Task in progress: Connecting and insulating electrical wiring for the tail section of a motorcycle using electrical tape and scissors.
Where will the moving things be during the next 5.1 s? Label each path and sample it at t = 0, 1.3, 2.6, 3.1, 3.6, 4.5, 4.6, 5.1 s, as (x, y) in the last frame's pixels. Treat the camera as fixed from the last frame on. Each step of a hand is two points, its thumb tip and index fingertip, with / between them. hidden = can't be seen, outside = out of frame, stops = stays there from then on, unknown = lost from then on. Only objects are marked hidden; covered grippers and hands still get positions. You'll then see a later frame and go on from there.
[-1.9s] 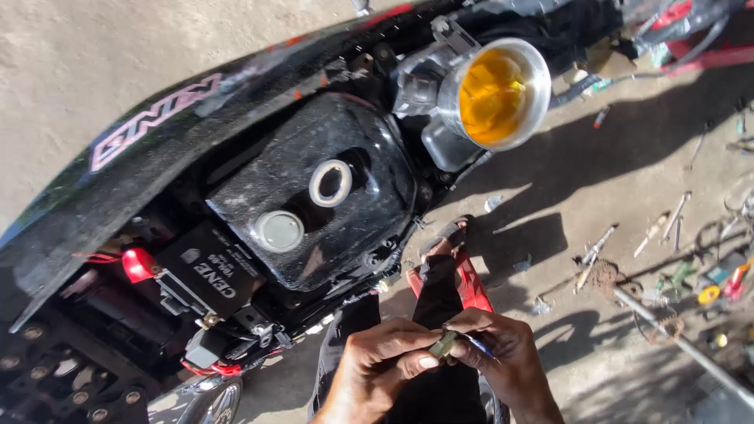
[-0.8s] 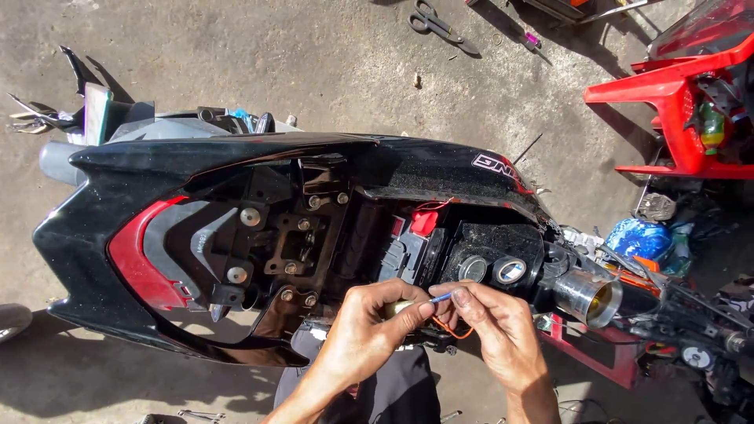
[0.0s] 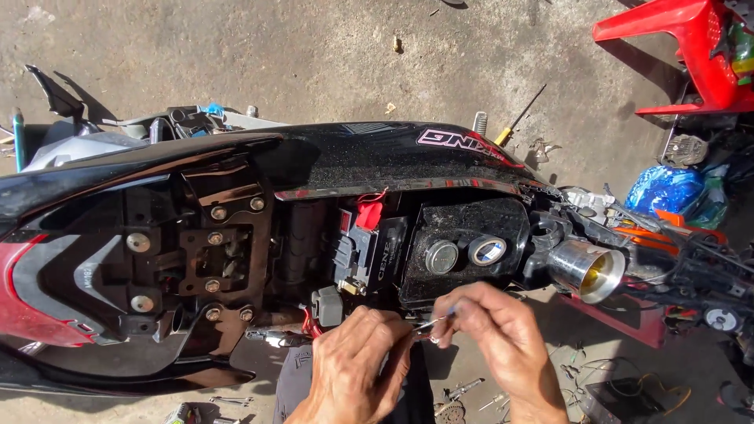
white connector with orange and blue wires: (412, 330) (381, 347) hidden hidden hidden (314, 236) (309, 235) hidden
left hand: (411, 334)/(411, 327) (370, 349)/(373, 350) (351, 228)/(361, 220) (339, 217)/(345, 211) (340, 215)/(347, 201) (333, 225)/(338, 237) (332, 226)/(340, 228) (334, 222)/(337, 211)
right hand: (462, 309)/(437, 309) (415, 344)/(410, 334) (363, 223)/(368, 220) (376, 213)/(378, 220) (368, 216)/(353, 204) (387, 236)/(385, 233) (384, 229)/(404, 232) (368, 221)/(356, 216)

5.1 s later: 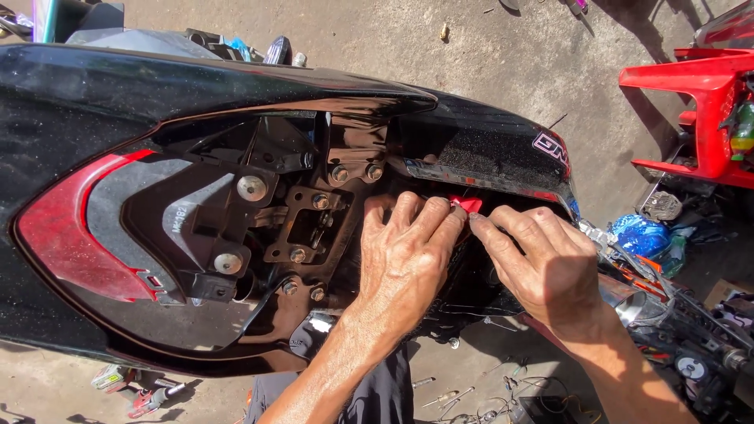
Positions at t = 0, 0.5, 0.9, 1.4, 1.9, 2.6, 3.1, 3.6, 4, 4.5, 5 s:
roll of black electrical tape: (537, 270) (537, 270) (537, 270) (537, 270) (537, 270) (537, 270) (537, 270) (537, 270) (555, 288) (514, 338) (479, 348)
white connector with orange and blue wires: hidden hidden hidden hidden hidden hidden (427, 262) (421, 267) (421, 277) (438, 272) (438, 272)
left hand: (448, 217)/(458, 207) (452, 218)/(453, 221) (452, 227)/(460, 226) (451, 224)/(459, 220) (450, 226)/(459, 224) (453, 229)/(462, 233) (446, 245)/(444, 235) (449, 246)/(422, 249) (435, 246)/(422, 261) (542, 389)/(524, 328) (478, 394)/(473, 320)
right hand: (490, 225)/(475, 217) (484, 244)/(491, 207) (474, 226)/(468, 223) (480, 241)/(475, 228) (481, 227)/(472, 217) (465, 229)/(461, 245) (506, 277)/(489, 274) (536, 288)/(548, 280) (551, 313)/(558, 306) (496, 357)/(545, 359) (510, 370)/(523, 338)

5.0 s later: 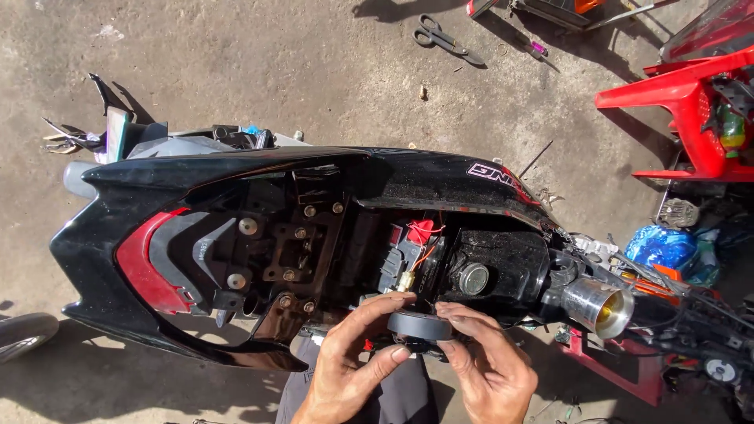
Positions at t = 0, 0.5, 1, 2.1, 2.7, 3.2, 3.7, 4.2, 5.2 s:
roll of black electrical tape: (419, 327) (412, 318) (510, 341) (613, 398) (567, 399) (534, 407) (411, 335) (375, 277) (383, 266)
white connector with orange and blue wires: (405, 281) (405, 281) (405, 281) (405, 281) (405, 281) (405, 281) (405, 281) (424, 278) (463, 270)
left hand: (405, 351)/(405, 302) (394, 311)/(414, 305) (510, 367)/(487, 288) outside outside outside (413, 352)/(413, 346) (380, 300)/(372, 278) (382, 270)/(376, 259)
right hand: (445, 342)/(453, 316) (415, 346)/(420, 319) (535, 356)/(518, 310) outside/(589, 407) outside/(549, 400) outside/(526, 409) (466, 361)/(465, 323) (409, 250)/(420, 241) (433, 255)/(433, 245)

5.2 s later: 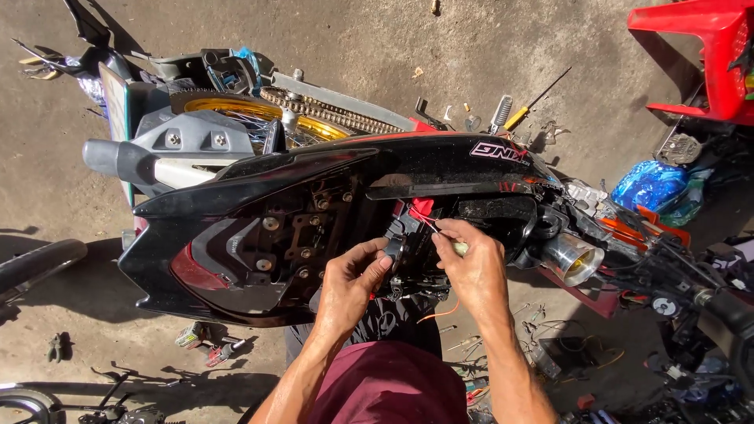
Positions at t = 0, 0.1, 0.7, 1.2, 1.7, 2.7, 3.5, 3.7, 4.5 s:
roll of black electrical tape: (392, 251) (394, 252) (428, 237) (428, 234) (426, 235) hidden (422, 246) (421, 245) (466, 213)
white connector with orange and blue wires: (461, 249) (466, 244) (474, 235) (474, 233) (466, 235) hidden (457, 238) (458, 239) hidden
left hand: (392, 258)/(386, 242) (392, 263)/(387, 246) (427, 241)/(418, 242) (428, 241)/(414, 239) (422, 248)/(408, 246) (475, 199)/(486, 179) (431, 265)/(414, 239) (426, 260)/(412, 247) (472, 204)/(470, 188)
right hand: (436, 239)/(436, 227) (439, 236)/(440, 226) (444, 225)/(439, 226) (441, 225)/(440, 214) (438, 228)/(433, 222) (424, 239)/(431, 232) (432, 236)/(429, 229) (435, 234)/(431, 227) (416, 246)/(418, 247)

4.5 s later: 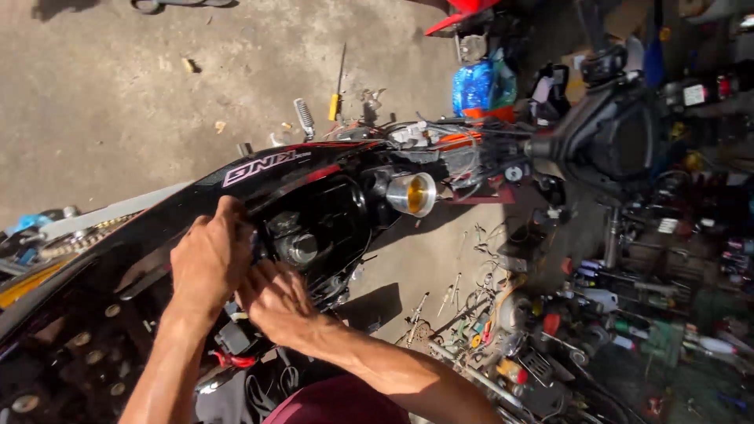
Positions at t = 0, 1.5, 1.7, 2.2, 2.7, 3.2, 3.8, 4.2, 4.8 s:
roll of black electrical tape: (253, 241) (234, 294) (224, 297) (220, 256) (219, 266) (227, 295) (208, 267) (214, 262) (228, 267)
left hand: (249, 232)/(241, 219) (245, 304)/(232, 295) (227, 301)/(227, 307) (228, 263)/(217, 256) (205, 263)/(205, 256) (238, 299)/(220, 289) (208, 289)/(188, 263) (206, 287)/(219, 264) (230, 271)/(234, 254)
right hand: (241, 295)/(246, 294) (234, 271)/(235, 269) (243, 271)/(241, 270) (267, 280)/(266, 280) (250, 282)/(239, 283) (234, 281)/(235, 278) (253, 285)/(248, 283) (236, 276)/(239, 265) (236, 276)/(232, 264)

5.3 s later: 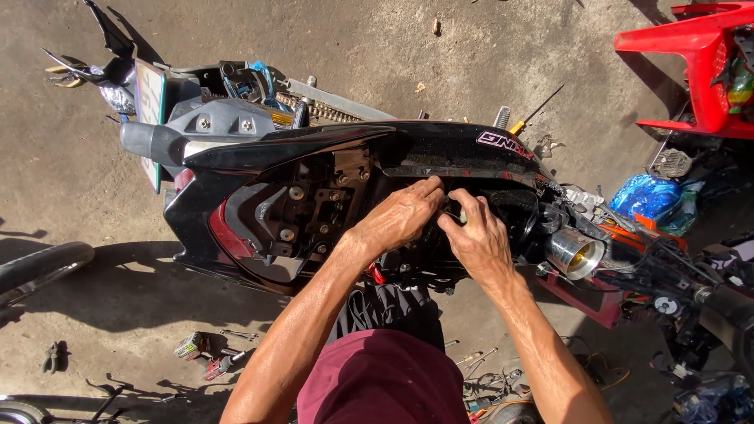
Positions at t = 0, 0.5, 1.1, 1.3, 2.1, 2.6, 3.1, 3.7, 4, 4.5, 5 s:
roll of black electrical tape: (451, 210) (441, 226) (462, 201) (462, 200) (463, 212) (457, 213) (435, 233) (426, 237) (427, 236) (437, 213) (454, 207)
white connector with orange and blue wires: (464, 216) (468, 219) (462, 234) (461, 233) (470, 221) (469, 224) (456, 234) (461, 225) (467, 208) (443, 241) (453, 234)
left hand: (427, 208)/(441, 200) (427, 209)/(438, 198) (435, 217)/(439, 208) (436, 213)/(441, 207) (437, 207)/(444, 204) (436, 209)/(436, 208) (429, 215)/(429, 216) (428, 217)/(436, 217) (427, 210)/(435, 211) (425, 217)/(426, 218) (423, 215)/(432, 213)
right hand: (455, 219)/(448, 220) (449, 212)/(449, 208) (453, 211)/(450, 220) (450, 210)/(448, 219) (470, 215)/(476, 215) (442, 226)/(469, 222) (437, 243)/(458, 262) (447, 244)/(435, 234) (442, 221)/(430, 215) (442, 210)/(441, 205) (444, 217)/(437, 227)

